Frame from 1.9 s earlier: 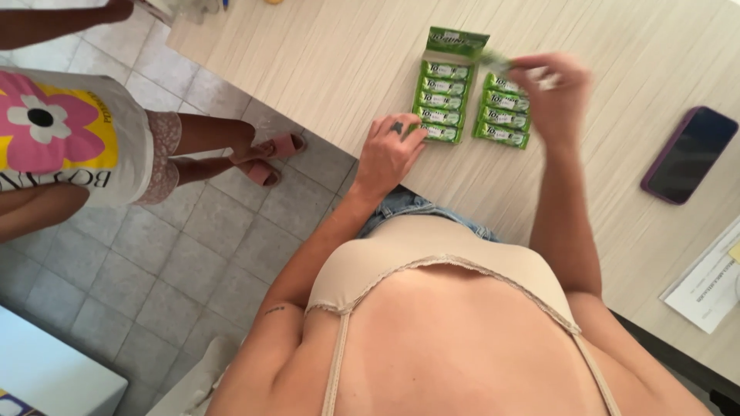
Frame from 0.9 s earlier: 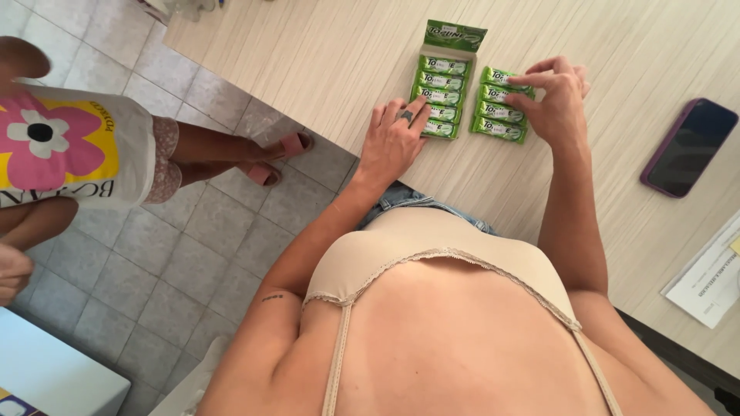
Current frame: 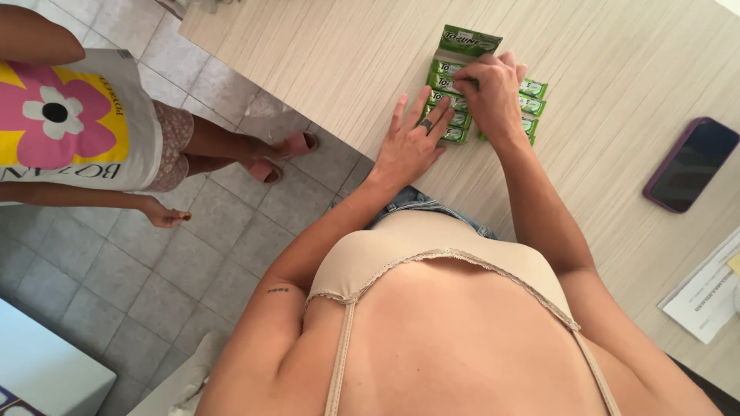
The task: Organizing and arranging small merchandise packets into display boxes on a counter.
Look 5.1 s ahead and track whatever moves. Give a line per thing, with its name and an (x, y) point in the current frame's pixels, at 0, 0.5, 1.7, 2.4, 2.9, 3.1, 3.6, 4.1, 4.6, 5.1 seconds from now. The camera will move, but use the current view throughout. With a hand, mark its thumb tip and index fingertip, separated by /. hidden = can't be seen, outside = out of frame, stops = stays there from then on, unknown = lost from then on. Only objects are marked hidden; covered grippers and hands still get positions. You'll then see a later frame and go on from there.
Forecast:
green gum pack: (527, 87) (521, 81) (461, 70) stops
green gum pack: (520, 112) (520, 112) hidden (518, 100) (500, 87) (448, 119) (448, 131) stops
green gum pack: hidden (514, 121) (514, 121) (514, 121) (514, 121) (514, 121) (514, 121) (512, 119) (512, 115) (455, 115)
left hand: (443, 148)/(453, 111) (434, 145)/(435, 94) (442, 152)/(455, 127) (461, 141)/(450, 83) (435, 141)/(432, 91) (439, 143)/(436, 96) (437, 140)/(436, 128) (436, 139)/(436, 134) (439, 134)/(442, 136) (434, 136)/(446, 131)
right hand: (454, 81)/(454, 79) (523, 90)/(531, 76) (475, 70)/(478, 66) (522, 107)/(528, 92) (498, 94)/(507, 91) (447, 125)/(449, 117) (450, 131)/(450, 125) (513, 124)/(520, 108) (516, 118)/(521, 109) (451, 110)/(453, 107)

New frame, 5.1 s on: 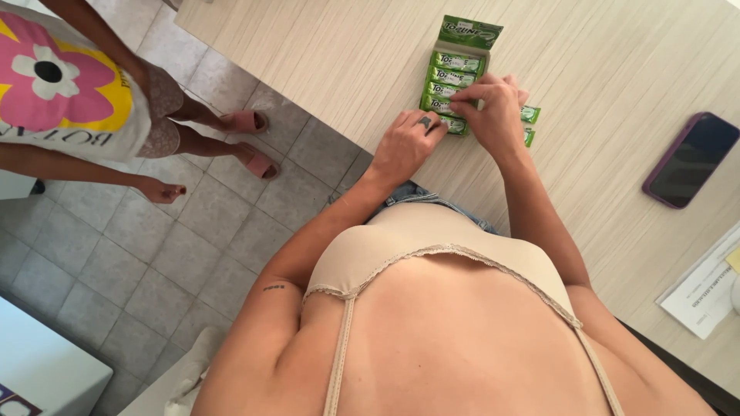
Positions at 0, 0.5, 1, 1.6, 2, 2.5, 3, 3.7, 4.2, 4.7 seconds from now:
green gum pack: (523, 113) (523, 113) (512, 101) (454, 89) (454, 89) (453, 92) (453, 92) (453, 92) hidden hidden
green gum pack: (504, 130) (504, 130) (504, 130) (505, 130) (505, 130) (505, 129) (457, 71) (455, 76) hidden hidden
green gum pack: hidden hidden hidden hidden hidden hidden (493, 117) (509, 121) (461, 56) (456, 59)
left hand: (431, 128)/(443, 124) (432, 127)/(450, 119) (441, 126)/(452, 116) (436, 125)/(454, 114) (438, 124)/(455, 99) (443, 140)/(459, 103) (446, 134)/(459, 102) (437, 138)/(438, 82) (459, 149)/(466, 87) (459, 147)/(466, 87)
right hand: (448, 102)/(450, 100) (479, 92)/(480, 89) (520, 112)/(528, 102) (454, 87)/(450, 79) (455, 86)/(450, 77) (513, 136)/(518, 121) (465, 70)/(466, 63) (512, 132)/(515, 114) (471, 55)/(470, 51) (464, 57)/(460, 53)

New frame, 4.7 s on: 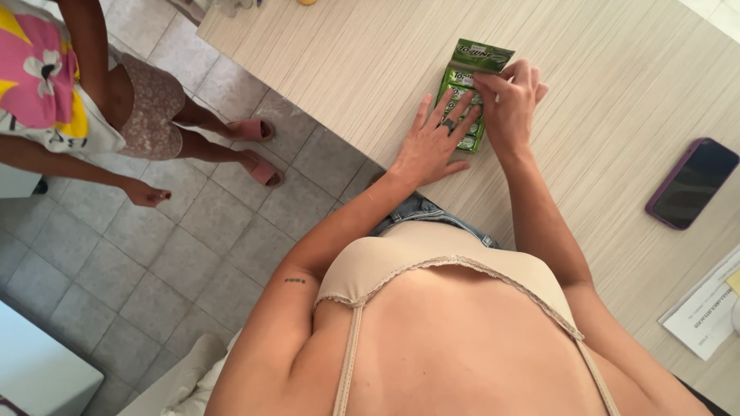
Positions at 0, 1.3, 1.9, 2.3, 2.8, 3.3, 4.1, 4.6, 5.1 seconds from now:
green gum display box: (468, 97) (471, 95) (490, 42) outside outside outside outside outside outside
left hand: (469, 164)/(478, 107) (463, 101)/(522, 85) (405, 26)/(407, 12) (406, 54)/(403, 42) outside outside (422, 53)/(414, 31) (394, 77)/(405, 70) (348, 100)/(367, 97)
right hand: (477, 78)/(474, 74) (516, 115)/(513, 108) (500, 63)/(522, 45) outside outside outside outside outside unknown

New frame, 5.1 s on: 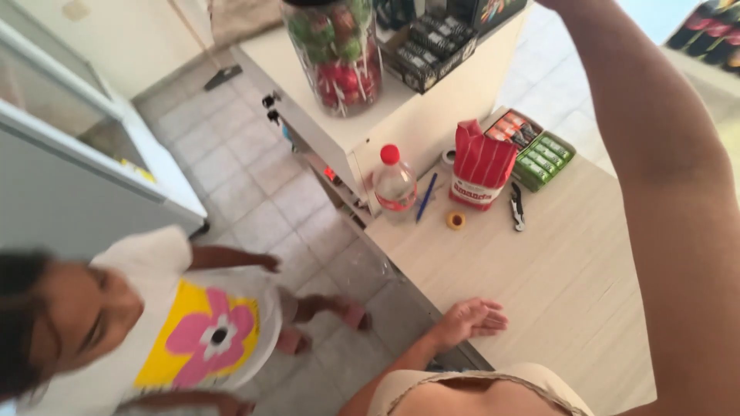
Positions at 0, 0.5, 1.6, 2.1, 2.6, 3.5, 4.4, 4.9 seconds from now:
dark cardboard candy box: (491, 12) (607, 52) (631, 347) (662, 385) (668, 384) stops
black Rocklets candy packet: hidden hidden hidden (711, 357) (692, 364) outside stops
black Rocklets candy packet: hidden hidden hidden hidden hidden outside (676, 400) outside
left hand: (487, 307)/(501, 306) (493, 307)/(508, 310) (606, 375)/(595, 343) (605, 369)/(618, 344) (609, 320)/(606, 326) (661, 375)/(653, 358) (578, 338)/(578, 344) (710, 397)/(702, 398)

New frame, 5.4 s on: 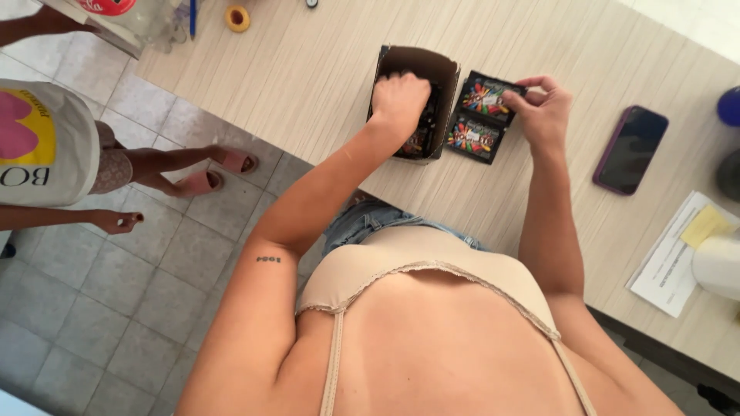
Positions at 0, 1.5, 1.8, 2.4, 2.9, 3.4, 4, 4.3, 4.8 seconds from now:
black Rocklets candy packet: hidden (469, 85) (482, 100) (476, 138) stops
left hand: (401, 106)/(414, 100) (449, 93)/(460, 69) (481, 92)/(471, 67) (405, 124)/(406, 126) (396, 130)/(409, 127) (447, 68)/(440, 71) (413, 87)/(413, 83) (400, 90)/(407, 86) (466, 87)/(469, 79)
right hand: (503, 92)/(516, 87) (468, 97)/(487, 63) (492, 106)/(505, 95) (490, 139)/(510, 124) (493, 132)/(507, 124) (514, 95)/(546, 70) (503, 96)/(526, 83) (517, 91)/(529, 84) (498, 100)/(522, 81)

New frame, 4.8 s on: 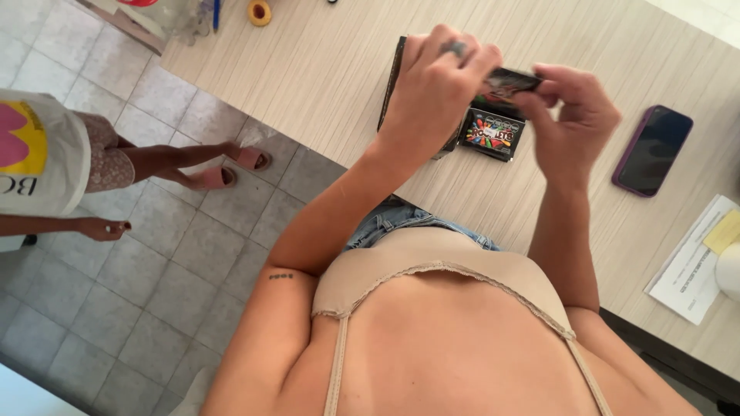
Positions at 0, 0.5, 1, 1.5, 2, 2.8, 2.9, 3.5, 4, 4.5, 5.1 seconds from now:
black Rocklets candy packet: (504, 86) (496, 130) (495, 128) (495, 128) (495, 128) (495, 128) (495, 128) hidden hidden hidden hidden
black Rocklets candy packet: hidden hidden hidden (491, 86) (512, 85) (512, 86) (512, 86) (511, 86) (511, 86) (511, 86) hidden
black Rocklets candy packet: hidden hidden hidden hidden hidden (494, 89) (514, 86) (493, 127) stops
black Rocklets candy packet: hidden hidden hidden hidden hidden hidden hidden hidden hidden (495, 122) (515, 90)
left hand: (483, 75)/(487, 66) (414, 107)/(413, 99) (410, 112)/(413, 120) (472, 74)/(470, 65) (411, 91)/(419, 88) (472, 44)/(483, 33) (444, 56)/(449, 45) (410, 92)/(408, 83) (406, 93)/(411, 79) (478, 126)/(464, 92) (411, 123)/(414, 105)
right hand: (516, 89)/(541, 69) (510, 136)/(534, 123) (520, 125)/(537, 120) (500, 91)/(537, 59) (529, 84)/(549, 76) (502, 90)/(524, 69) (528, 91)/(549, 78) (501, 126)/(532, 116) (509, 121)/(527, 112) (493, 133)/(519, 96) (517, 100)/(554, 75)

